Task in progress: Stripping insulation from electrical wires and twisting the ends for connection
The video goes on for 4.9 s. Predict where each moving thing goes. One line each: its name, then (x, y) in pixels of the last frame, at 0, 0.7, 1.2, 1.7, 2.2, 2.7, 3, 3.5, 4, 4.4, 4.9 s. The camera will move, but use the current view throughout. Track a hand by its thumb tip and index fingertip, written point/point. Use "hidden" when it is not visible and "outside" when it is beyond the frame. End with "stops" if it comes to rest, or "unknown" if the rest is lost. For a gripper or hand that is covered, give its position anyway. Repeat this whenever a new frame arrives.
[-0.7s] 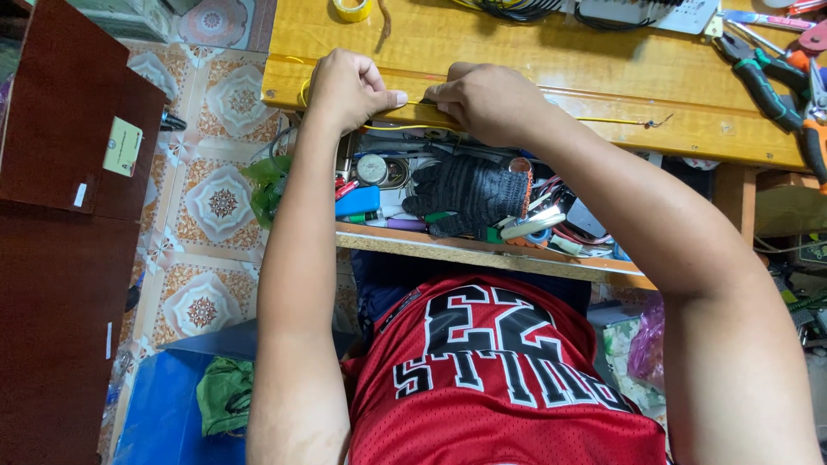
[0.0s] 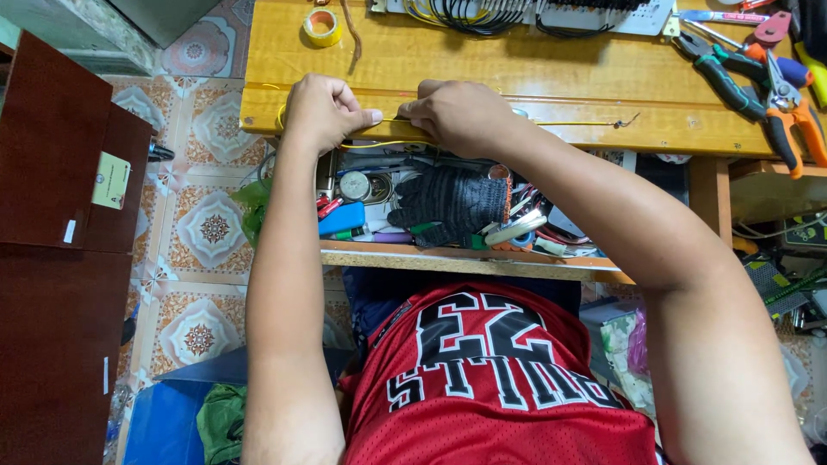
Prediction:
silver utility knife: (519, 114) (516, 118) (515, 115) (514, 113) (516, 116) (520, 121) (525, 119) (528, 113) (533, 107) (542, 107) (535, 113)
right hand: (412, 122)/(410, 120) (415, 123)/(410, 112) (412, 122)/(406, 110) (403, 117)/(404, 114) (412, 124)/(407, 111) (416, 126)/(414, 114) (425, 126)/(414, 111) (428, 128)/(417, 110) (435, 126)/(418, 110) (443, 121)/(427, 104) (427, 119)/(417, 112)

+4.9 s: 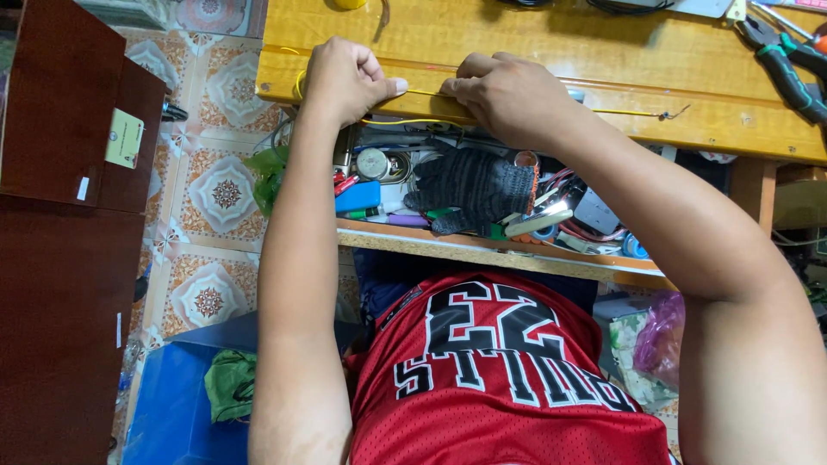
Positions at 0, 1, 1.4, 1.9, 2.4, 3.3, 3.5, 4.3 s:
thin yellow wire: (419, 92) (421, 90) (423, 94) (424, 92) (439, 93) (444, 102) stops
silver utility knife: (575, 97) (584, 99) (591, 105) (584, 101) (587, 109) (593, 109) (593, 106) (587, 102)
left hand: (407, 85)/(378, 90) (408, 85)/(381, 90) (406, 86)/(380, 91) (409, 87)/(386, 88) (426, 83)/(419, 85) (415, 103)/(430, 98) (398, 99)/(438, 97) (408, 102)/(434, 100)
right hand: (456, 96)/(445, 87) (469, 102)/(455, 86) (475, 102)/(458, 89) (465, 103)/(459, 94) (470, 96)/(454, 89) (473, 103)/(464, 98) (470, 104)/(460, 98) (483, 109)/(458, 93)

